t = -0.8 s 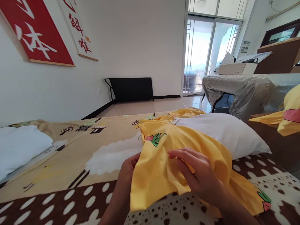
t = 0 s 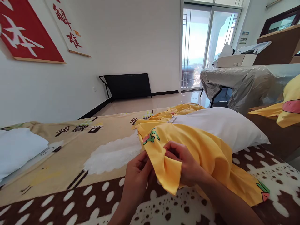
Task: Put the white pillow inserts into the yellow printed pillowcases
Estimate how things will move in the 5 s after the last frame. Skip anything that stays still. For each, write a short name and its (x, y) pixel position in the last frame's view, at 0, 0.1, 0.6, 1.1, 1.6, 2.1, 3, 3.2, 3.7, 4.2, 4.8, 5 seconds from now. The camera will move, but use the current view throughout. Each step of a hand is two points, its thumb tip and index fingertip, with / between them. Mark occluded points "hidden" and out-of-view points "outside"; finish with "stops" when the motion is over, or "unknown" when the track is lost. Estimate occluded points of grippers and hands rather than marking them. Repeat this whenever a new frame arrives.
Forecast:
yellow printed pillowcase: (192, 142) (192, 143) (191, 143) (190, 144) (167, 137) (164, 147) (169, 151) (169, 151) (163, 166) (165, 156) (171, 155) (170, 156)
left hand: (158, 156)/(159, 151) (156, 156)/(156, 153) (160, 162)/(159, 165) (155, 161)/(155, 159) (109, 147)/(101, 153) (109, 148)/(102, 149) (127, 158)/(125, 155) unknown
right hand: (163, 152)/(165, 157) (165, 149)/(167, 154) (164, 149)/(167, 154) (159, 159)/(162, 160) (162, 159)/(162, 161) (182, 136)/(186, 133) (188, 130)/(192, 133) (189, 133)/(189, 134) (208, 189)/(191, 174) (201, 138)/(199, 137) (190, 128)/(196, 130) (189, 130)/(189, 131)

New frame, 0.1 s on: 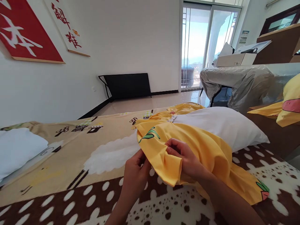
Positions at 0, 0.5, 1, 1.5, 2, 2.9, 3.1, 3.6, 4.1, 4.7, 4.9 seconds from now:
yellow printed pillowcase: (192, 142) (191, 143) (190, 144) (166, 137) (164, 146) (169, 151) (169, 150) (163, 165) (165, 156) (171, 154) (170, 155)
left hand: (156, 155)/(156, 152) (160, 162)/(159, 164) (155, 161)/(155, 159) (109, 147)/(101, 153) (109, 148)/(102, 149) (127, 157)/(125, 155) unknown
right hand: (165, 149)/(167, 153) (164, 149)/(167, 154) (159, 159)/(162, 160) (162, 159)/(162, 161) (182, 136)/(186, 133) (188, 129)/(192, 133) (189, 132)/(189, 133) (208, 189)/(191, 174) (201, 137)/(198, 137) (190, 128)/(196, 129) (189, 130)/(189, 130)

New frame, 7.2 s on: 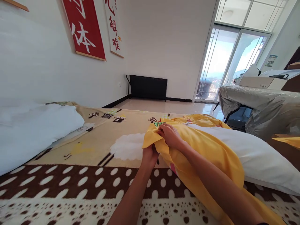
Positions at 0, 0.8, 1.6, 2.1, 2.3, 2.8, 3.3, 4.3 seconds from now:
left hand: (155, 137)/(156, 137) (153, 136)/(154, 141) (148, 135)/(147, 137) (149, 135)/(149, 142) unknown
right hand: (159, 131)/(159, 133) (159, 132)/(159, 134) (154, 136)/(153, 138) (153, 134)/(151, 133) (156, 130)/(154, 131) (155, 139)/(156, 141) (156, 136)/(157, 139) (158, 133)/(158, 136)

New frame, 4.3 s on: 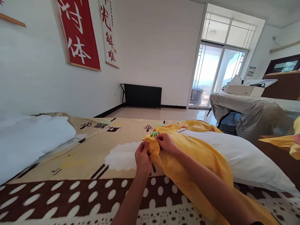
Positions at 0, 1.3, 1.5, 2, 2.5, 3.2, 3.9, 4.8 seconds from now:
yellow printed pillowcase: (197, 155) (197, 155) (197, 155) (197, 155) (183, 161) (180, 162) (185, 164) (187, 158)
white pillow insert: (237, 157) (237, 157) (237, 157) (237, 157) (237, 157) (228, 164) (249, 168) (252, 170)
left hand: (150, 142)/(149, 143) (153, 145)/(152, 142) (145, 142)/(150, 146) (151, 148)/(148, 152) (143, 147)/(142, 149) (120, 145)/(122, 142) (136, 142)/(132, 143) (192, 177)/(189, 180)
right hand: (155, 140)/(155, 143) (151, 140)/(155, 143) (152, 140)/(154, 143) (148, 148)/(150, 150) (180, 134)/(180, 135) (209, 157)/(203, 154) (208, 154)/(208, 156) (215, 141)/(211, 145)

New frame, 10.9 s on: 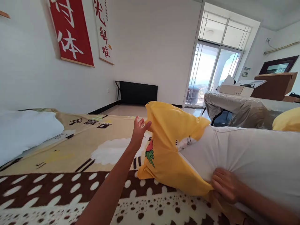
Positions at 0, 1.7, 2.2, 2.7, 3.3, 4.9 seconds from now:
yellow printed pillowcase: (166, 144) hidden (163, 150) (158, 143) (147, 152) (144, 165)
white pillow insert: (232, 159) hidden (222, 164) (213, 168) (207, 176) (203, 175)

